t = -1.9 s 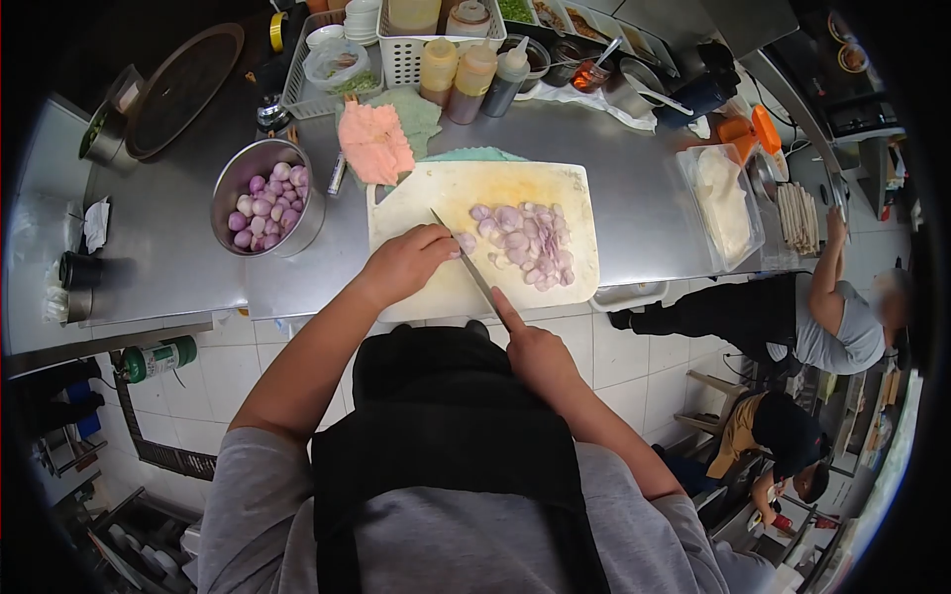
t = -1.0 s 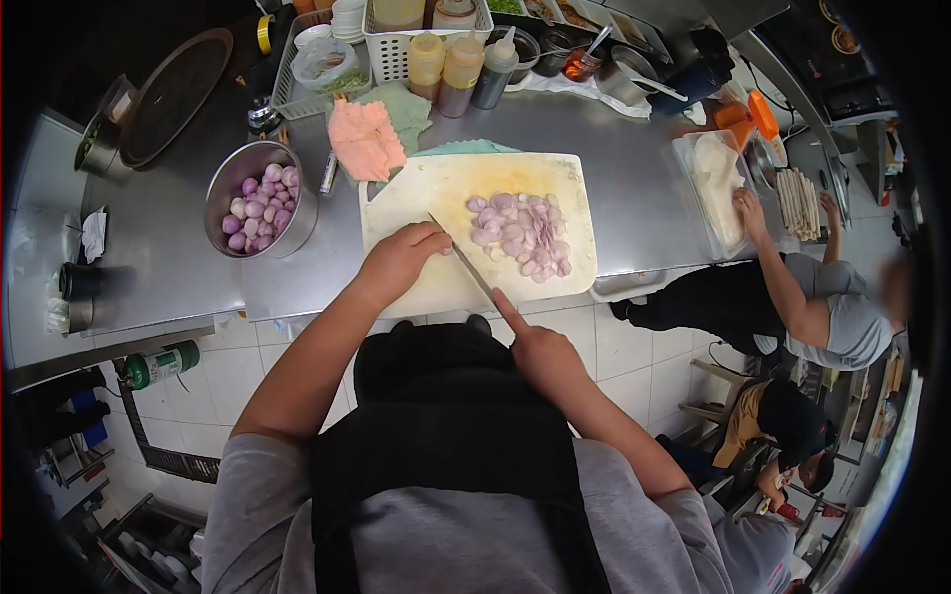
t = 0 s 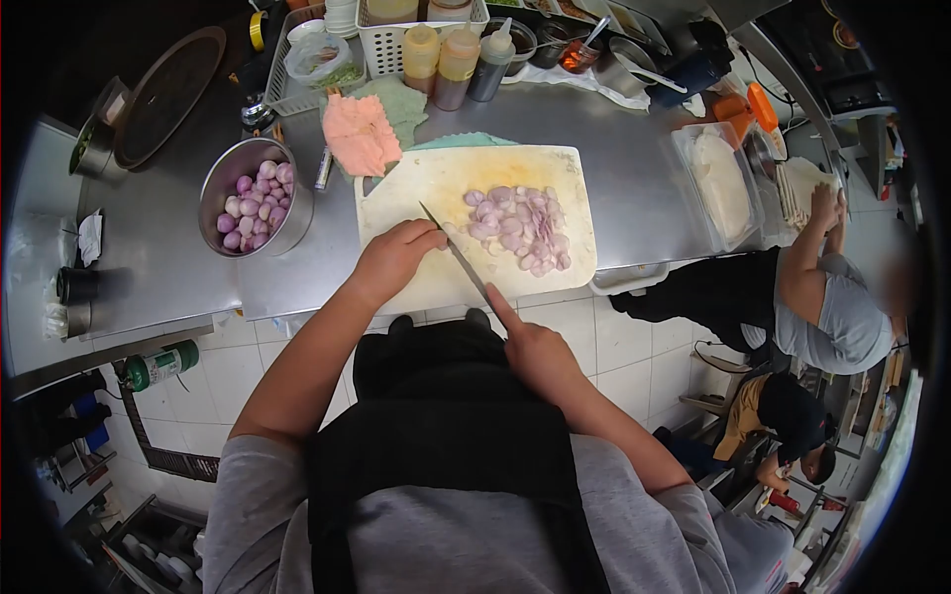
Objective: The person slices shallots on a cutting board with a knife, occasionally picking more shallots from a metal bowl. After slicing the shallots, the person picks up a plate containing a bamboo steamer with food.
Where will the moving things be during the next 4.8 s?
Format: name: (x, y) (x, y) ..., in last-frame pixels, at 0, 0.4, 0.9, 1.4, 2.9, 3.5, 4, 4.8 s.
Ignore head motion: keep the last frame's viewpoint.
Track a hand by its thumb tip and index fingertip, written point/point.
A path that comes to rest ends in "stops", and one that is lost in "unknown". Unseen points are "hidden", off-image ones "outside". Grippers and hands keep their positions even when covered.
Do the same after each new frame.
left hand: (427, 246)/(441, 237) (428, 245)/(440, 236) (429, 242)/(442, 237) (426, 240)/(438, 236) (429, 241)/(436, 234) (427, 240)/(434, 236) (424, 241)/(436, 234) (273, 210)/(273, 191)
right hand: (512, 339)/(494, 281) (519, 346)/(502, 285) (512, 340)/(496, 278) (521, 356)/(505, 292) (498, 333)/(484, 270) (511, 344)/(495, 279) (497, 324)/(485, 263) (509, 332)/(500, 272)

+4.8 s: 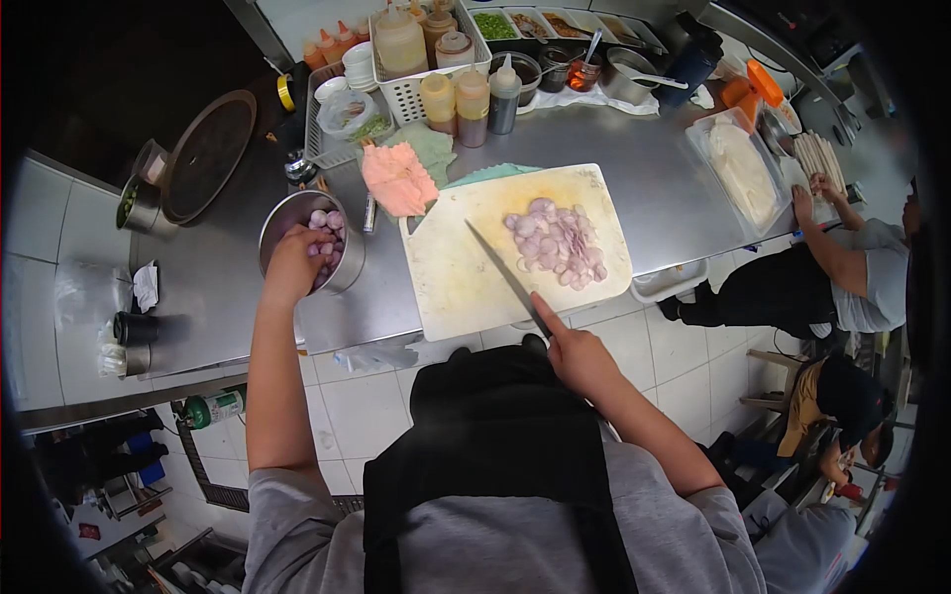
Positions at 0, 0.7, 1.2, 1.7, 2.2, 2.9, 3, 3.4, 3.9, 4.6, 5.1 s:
kitchen knife: (508, 276) (516, 282) (520, 298) (508, 286) (503, 285) (516, 293) (522, 293) (514, 289) (505, 292) (511, 300) (510, 301)
peeled shallot: (318, 247) (479, 278) (485, 279) (484, 278) (484, 279) (483, 277) (484, 282) stops
left hand: (328, 253)/(325, 236) (479, 286)/(492, 268) (486, 280)/(490, 275) (478, 283)/(490, 277) (479, 281)/(488, 277) (484, 277)/(486, 268) (483, 281)/(488, 271) (491, 288)/(496, 276) (487, 291)/(491, 284) stops
right hand: (555, 344)/(540, 289) (559, 347)/(543, 293) (572, 366)/(549, 312) (562, 350)/(538, 298) (558, 350)/(535, 300) (571, 361)/(553, 306) (570, 363)/(551, 309) (564, 357)/(541, 304) (560, 361)/(535, 306) (570, 367)/(544, 318) (567, 366)/(540, 317)

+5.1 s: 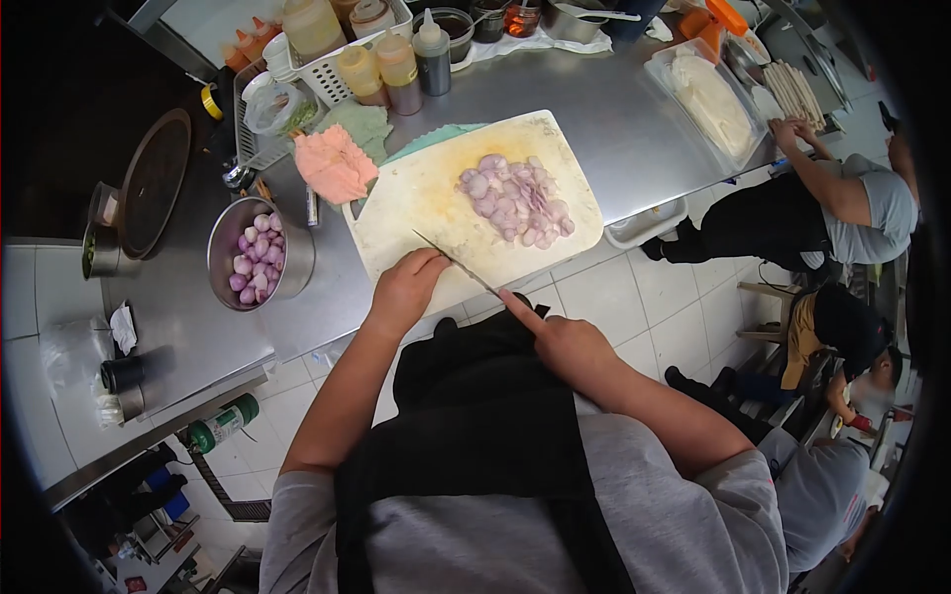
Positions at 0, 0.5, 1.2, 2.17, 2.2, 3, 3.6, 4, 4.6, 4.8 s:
kitchen knife: (470, 273) (461, 267) (459, 264) (469, 251) (474, 247) (465, 268) (467, 259) (467, 261) (466, 265) (458, 259)
peeled shallot: (446, 261) (445, 261) (445, 260) (460, 245) (476, 237) stops
peeled shallot: hidden hidden hidden hidden hidden (284, 234) (446, 258) stops
left hand: (437, 264)/(446, 256) (438, 263)/(443, 254) (439, 266)/(443, 255) (421, 262)/(428, 241) (413, 258)/(420, 236) (295, 234)/(277, 212) (448, 259)/(445, 249) (446, 259)/(445, 250) unknown
right hand: (543, 334)/(505, 286) (534, 327)/(498, 278) (528, 327)/(492, 275) (534, 318)/(506, 263) (539, 317)/(511, 260) (538, 324)/(501, 274) (540, 326)/(505, 270) (545, 325)/(504, 272) (542, 325)/(501, 275) (531, 319)/(493, 267)

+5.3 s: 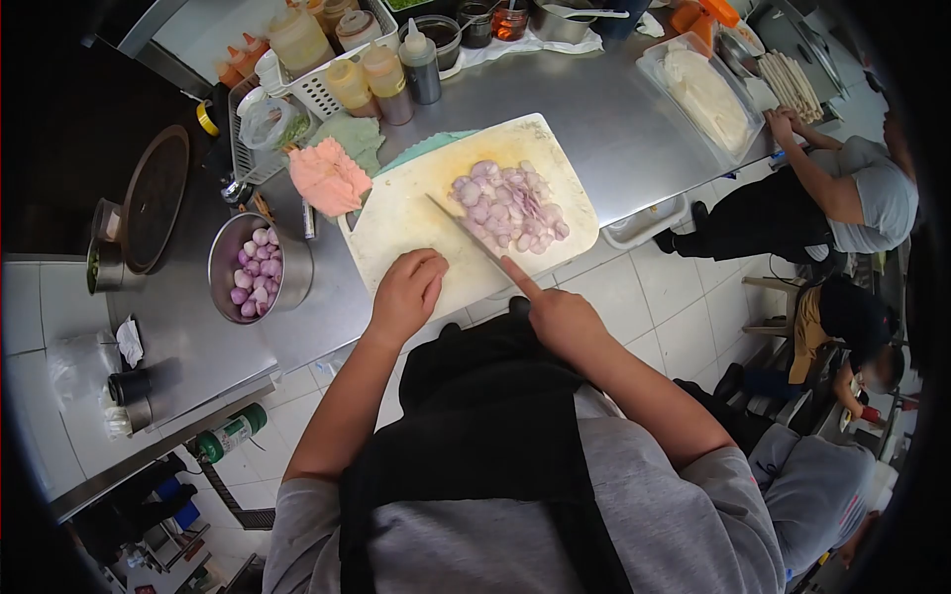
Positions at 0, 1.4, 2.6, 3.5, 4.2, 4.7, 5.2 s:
kitchen knife: (478, 242) (454, 269) (448, 269) (438, 267) (442, 268) (456, 250) (483, 241)
peeled shallot: (437, 269) (438, 265) (436, 265) (440, 263) (447, 260) (468, 245) hidden
left hand: (438, 268)/(441, 259) (426, 268)/(434, 259) (422, 270)/(431, 260) (424, 268)/(429, 260) (425, 269)/(426, 261) (418, 272)/(427, 257) (278, 271)/(278, 251)
right hand: (538, 311)/(506, 256) (530, 329)/(490, 275) (525, 329)/(485, 277) (511, 322)/(474, 271) (520, 329)/(481, 276) (520, 314)/(486, 261) (545, 302)/(516, 248)

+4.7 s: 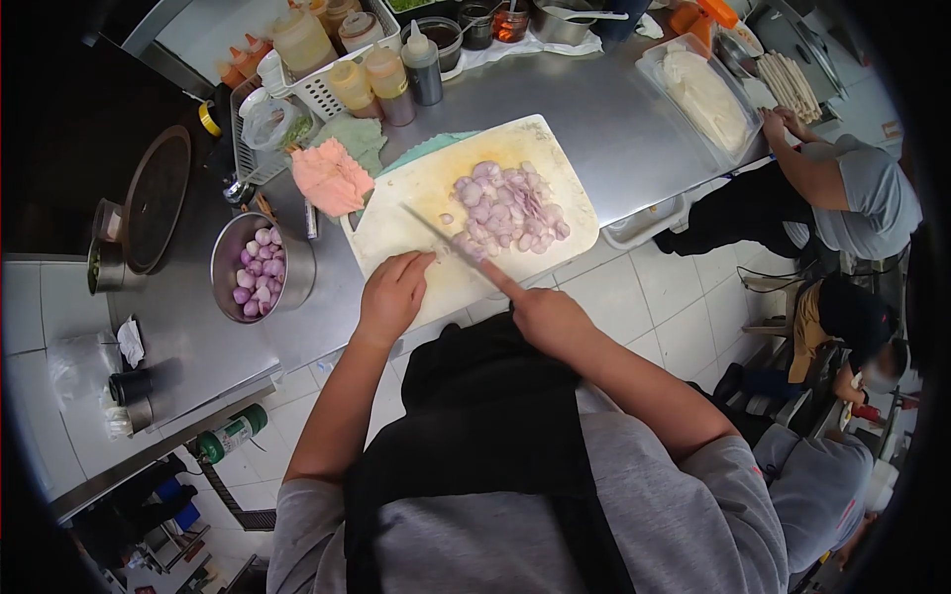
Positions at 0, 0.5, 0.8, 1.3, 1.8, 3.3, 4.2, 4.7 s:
kitchen knife: (458, 249) (485, 240) (441, 309) (480, 256) (466, 260) (458, 257) (459, 261) (447, 257)
peeled shallot: hidden hidden hidden (275, 234) (436, 253) stops
left hand: (421, 271)/(430, 257) (281, 271)/(281, 250) (284, 256)/(282, 242) (283, 241)/(279, 239) (435, 258)/(424, 243) (440, 252)/(435, 245) (432, 260)/(432, 249) (422, 259)/(428, 250)
right hand: (522, 312)/(488, 261) (547, 301)/(517, 248) (523, 346)/(475, 306) (542, 319)/(513, 264) (532, 321)/(499, 268) (531, 321)/(493, 268) (523, 320)/(491, 267) (517, 313)/(480, 262)

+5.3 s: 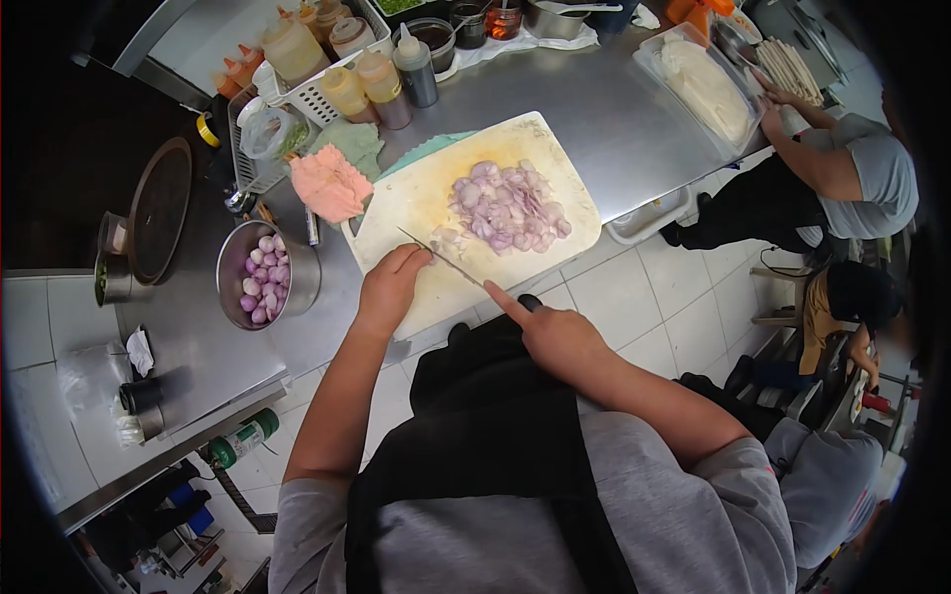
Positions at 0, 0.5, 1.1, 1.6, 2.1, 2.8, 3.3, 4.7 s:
kitchen knife: (456, 269) (445, 262) (442, 265) (441, 264) (441, 266) (439, 266) (436, 266) (492, 255)
left hand: (418, 263)/(426, 251) (416, 264)/(427, 253) (415, 264)/(426, 255) (416, 265)/(425, 254) (416, 263)/(423, 255) (417, 264)/(422, 257) (417, 265)/(421, 258) (334, 247)/(316, 228)
right hand: (531, 327)/(492, 274) (519, 321)/(482, 270) (516, 322)/(477, 271) (518, 320)/(478, 272) (516, 325)/(478, 274) (510, 326)/(473, 273) (504, 324)/(469, 273) (557, 319)/(527, 266)

